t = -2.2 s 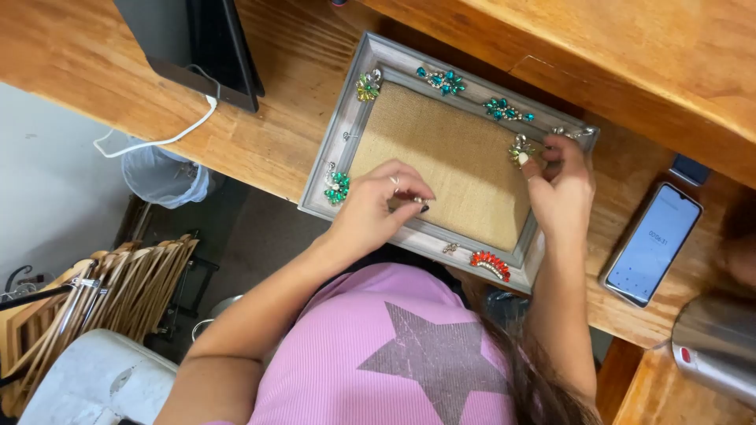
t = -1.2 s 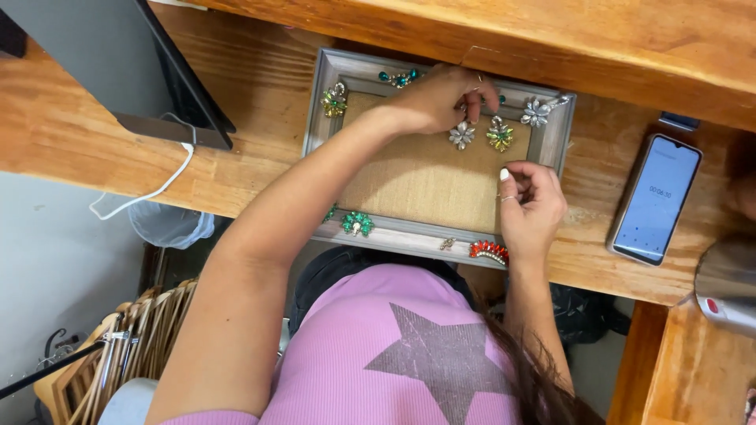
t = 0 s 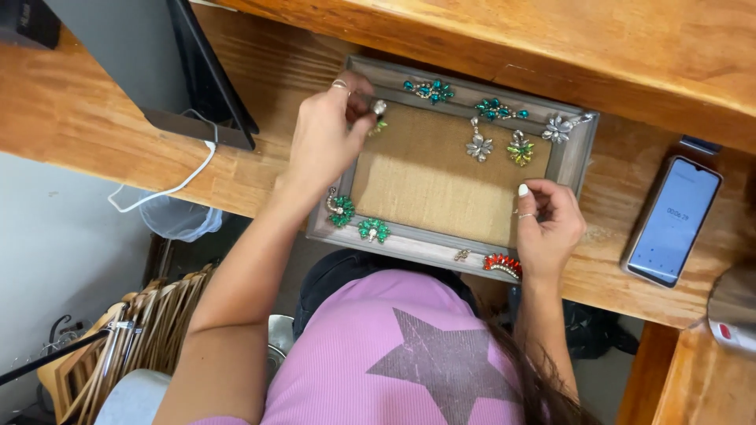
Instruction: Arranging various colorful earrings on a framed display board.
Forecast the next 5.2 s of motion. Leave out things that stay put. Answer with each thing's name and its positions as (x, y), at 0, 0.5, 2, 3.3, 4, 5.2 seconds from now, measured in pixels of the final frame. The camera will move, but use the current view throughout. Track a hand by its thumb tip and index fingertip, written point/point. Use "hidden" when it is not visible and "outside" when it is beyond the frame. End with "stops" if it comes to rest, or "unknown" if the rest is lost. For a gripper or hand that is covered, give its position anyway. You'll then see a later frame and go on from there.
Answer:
yellow-green crystal earring: (377, 119) (477, 210) (512, 192) stops
small red and white stud earring: (461, 255) (461, 255) (454, 253) (455, 206) stops
green fan earring: (373, 230) (373, 230) (373, 230) (400, 209) (403, 195) (403, 195)
red curved crystal ear cuff: (502, 264) (502, 264) hidden (502, 266) (478, 215) (476, 214)
small green stud earring: (341, 158) (341, 158) (341, 158) (341, 158) (338, 160) (384, 167)
left hand: (370, 120)/(370, 98) (456, 219)/(473, 177) (347, 194)/(361, 191) (397, 217)/(396, 203) (324, 165)/(326, 146) (330, 191)/(331, 166)
right hand: (527, 191)/(527, 185) (489, 205)/(493, 197) (462, 255)/(460, 251) (490, 269)/(502, 261) (491, 214)/(494, 203) (510, 225)/(513, 220)

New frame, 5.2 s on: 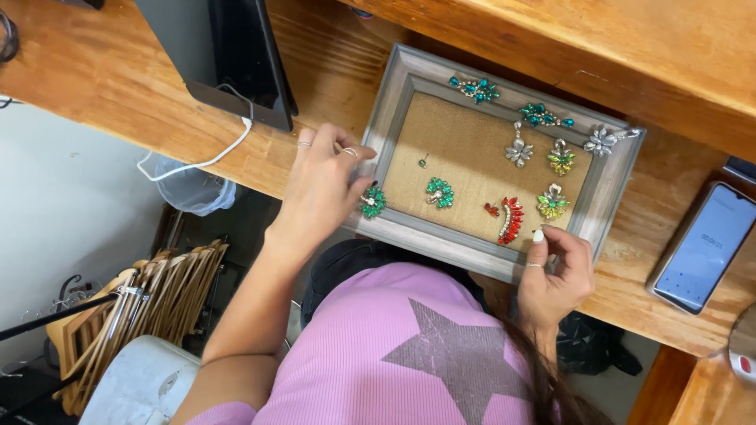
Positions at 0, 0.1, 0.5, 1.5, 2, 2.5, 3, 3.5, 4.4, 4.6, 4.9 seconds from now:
green fan earring with rhinestone stem: (372, 201) (372, 201) (370, 204) (414, 199) stops
teal crystal drop earring: (475, 89) (475, 89) (475, 89) (475, 89) (476, 99) (435, 121) stops
teal crystal drop earring: (545, 117) (545, 117) (545, 117) (545, 117) (545, 117) (545, 117) (518, 99) (474, 137) stops
white crystal flower drop earring: (604, 141) (604, 141) (604, 141) (604, 141) (604, 141) (604, 141) (604, 141) (604, 141) (601, 131) (589, 123) (496, 178)
left hand: (365, 181)/(370, 156) (354, 191)/(363, 170) (354, 184)/(360, 180) (426, 172)/(432, 149) (451, 103)/(460, 96) (413, 122)/(425, 107) (448, 211)/(434, 153) (451, 221)/(437, 167) (450, 220)/(437, 180) stops
right hand: (545, 234)/(548, 230) (540, 231)/(543, 228) (532, 225)/(537, 225) (535, 227)/(539, 223) (541, 234)/(545, 224) (585, 128)/(588, 113) (533, 117)/(534, 106) (516, 159)/(515, 148) (588, 143)/(609, 130) (570, 140)/(597, 118) (489, 196)/(499, 167)

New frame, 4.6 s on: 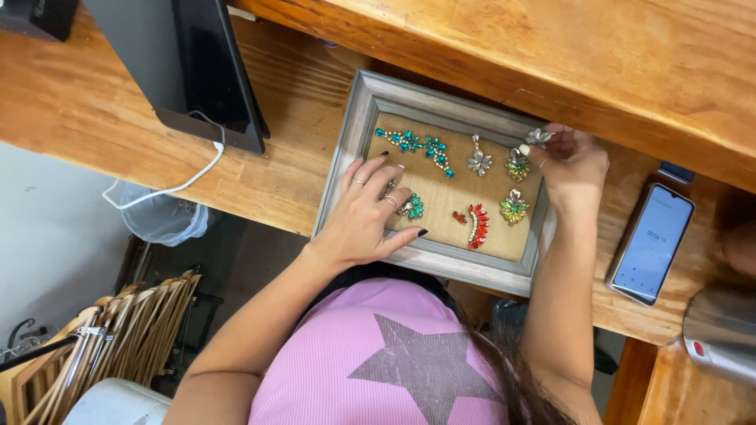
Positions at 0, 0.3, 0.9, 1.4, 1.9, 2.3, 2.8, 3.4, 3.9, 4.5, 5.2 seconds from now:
teal crystal drop earring: (400, 139) (400, 139) (400, 139) (400, 139) (400, 139) (400, 139) (400, 139) (400, 139) (416, 150) (400, 142) (368, 119)
teal crystal drop earring: (438, 155) (438, 155) (438, 155) (438, 155) (438, 155) (438, 155) (440, 164) stops
white crystal flower drop earring: (539, 138) (461, 191) (452, 202) stops
left hand: (423, 232)/(408, 195) (422, 231)/(405, 194) (437, 256)/(443, 198) (465, 264)/(467, 213) (468, 233)/(459, 184) (460, 223)/(449, 180) (451, 178)/(457, 178) (444, 157)/(455, 148) (401, 139)/(413, 111) (394, 156)/(369, 155) (349, 132)/(351, 114)
right hand: (526, 154)/(546, 133) (457, 208)/(464, 181) (504, 207)/(511, 187) (469, 220)/(476, 208) (479, 220)/(483, 209) (485, 218)/(488, 209) (485, 218)/(488, 210) (487, 218)/(489, 211) (495, 216)/(500, 204) (499, 216)/(502, 202) (503, 215)/(504, 202)

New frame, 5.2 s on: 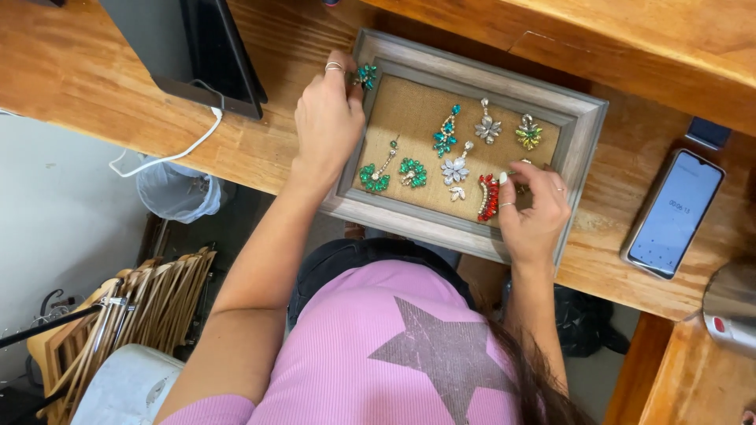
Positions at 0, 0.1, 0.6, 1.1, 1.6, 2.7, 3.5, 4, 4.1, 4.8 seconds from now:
green fan earring: (412, 172) (412, 172) (412, 172) (412, 172) (412, 172) (412, 172) (412, 172) (412, 176) (412, 178) (398, 218)
red curved crystal ear cuff: (487, 197) (487, 197) (488, 190) (485, 188) (483, 189) (577, 181) (567, 179) stops
green fan earring with rhinestone stem: (374, 177) (374, 177) (374, 177) hidden hidden (328, 167) stops
white crystal flower drop earring: (456, 168) (456, 168) (456, 168) (456, 168) (456, 168) (456, 168) (456, 168) (455, 166) (456, 167) (449, 234)
left hand: (347, 94)/(349, 74) (350, 90)/(346, 73) (390, 140)/(376, 114) (396, 174)/(400, 137) (376, 165)/(383, 132) (340, 172)/(340, 162) (384, 172)/(400, 155) (416, 188)/(412, 166) (416, 189)/(414, 171) (398, 225)/(404, 204)
right hand: (509, 181)/(511, 166) (511, 181)/(512, 166) (478, 183)/(494, 168) (475, 186)/(490, 168) (472, 189)/(489, 170) (593, 166)/(609, 159) (478, 178)/(485, 174) (446, 175)/(462, 161) (447, 174)/(462, 163) (454, 240)/(454, 223)

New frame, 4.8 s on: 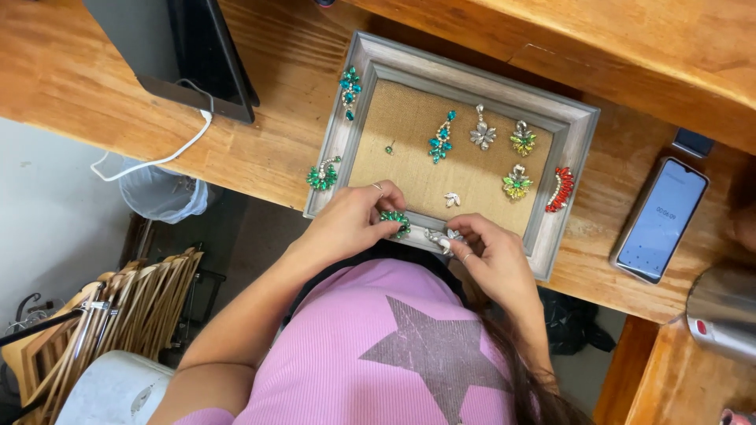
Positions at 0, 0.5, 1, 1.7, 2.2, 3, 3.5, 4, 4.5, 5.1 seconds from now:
yellow-green crystal earring: (516, 182) (516, 182) (512, 184) (535, 247) stops
small red and white stud earring: (451, 199) (451, 199) (451, 199) (453, 198) (455, 195) (513, 217) (542, 225) hidden hidden (549, 229)
teal crystal drop earring: (442, 139) (442, 139) (442, 139) (442, 139) (442, 139) (442, 139) (442, 139) (454, 128) (453, 82) (421, 77)
white crystal flower drop earring: (445, 238) (475, 245) (480, 241) stops
left hand: (394, 230)/(401, 209) (406, 217)/(409, 208) (401, 222)/(408, 204) (454, 203)/(459, 194) (443, 195)/(449, 187) (457, 217)/(465, 186) (422, 160)/(434, 136) (451, 140)/(452, 125) (438, 77)/(448, 80) (483, 114)/(480, 106)
right hand: (450, 245)/(450, 228) (480, 237)/(479, 227) (517, 191)/(541, 169) (547, 252)/(554, 245) (555, 226)/(560, 221) (521, 217)/(526, 214) (555, 226)/(557, 222) (535, 213)/(538, 205) (534, 224)/(535, 218) (522, 145)/(545, 135)

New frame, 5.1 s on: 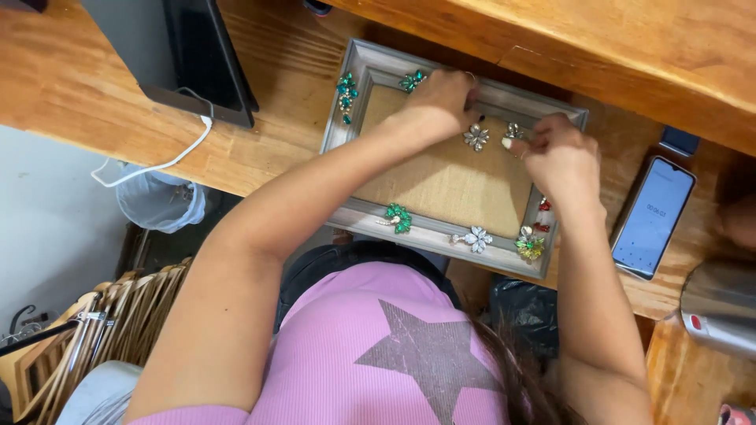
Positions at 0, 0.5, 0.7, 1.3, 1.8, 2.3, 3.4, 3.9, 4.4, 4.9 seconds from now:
smoky silver flower drop earring: (476, 136) (498, 95) (498, 97) (492, 99) stops
yellow-green crystal earring: (515, 135) (542, 118) stops
small green stud earring: hidden hidden hidden (384, 148) hidden hidden hidden (353, 214) stops
white crystal flower drop earring: (476, 240) (476, 240) (476, 240) (476, 240) (476, 240) (476, 240) (475, 241) (515, 167) (514, 157) (514, 157)
left hand: (474, 116)/(471, 108) (486, 81)/(489, 90) (474, 86)/(484, 91) (368, 136)/(378, 134) (381, 165)/(380, 155) (350, 217)/(353, 219) (354, 208)/(347, 197) (331, 188)/(328, 179) (327, 191)/(319, 170) (338, 204)/(326, 168)
right hand: (512, 144)/(534, 135) (545, 110)/(538, 103) (555, 105)/(539, 103) (536, 179)/(535, 173) (505, 227)/(507, 226) (500, 221)/(503, 220) (461, 239)/(467, 235) (525, 152)/(529, 135) (520, 135)/(532, 121) (540, 185)/(549, 169)

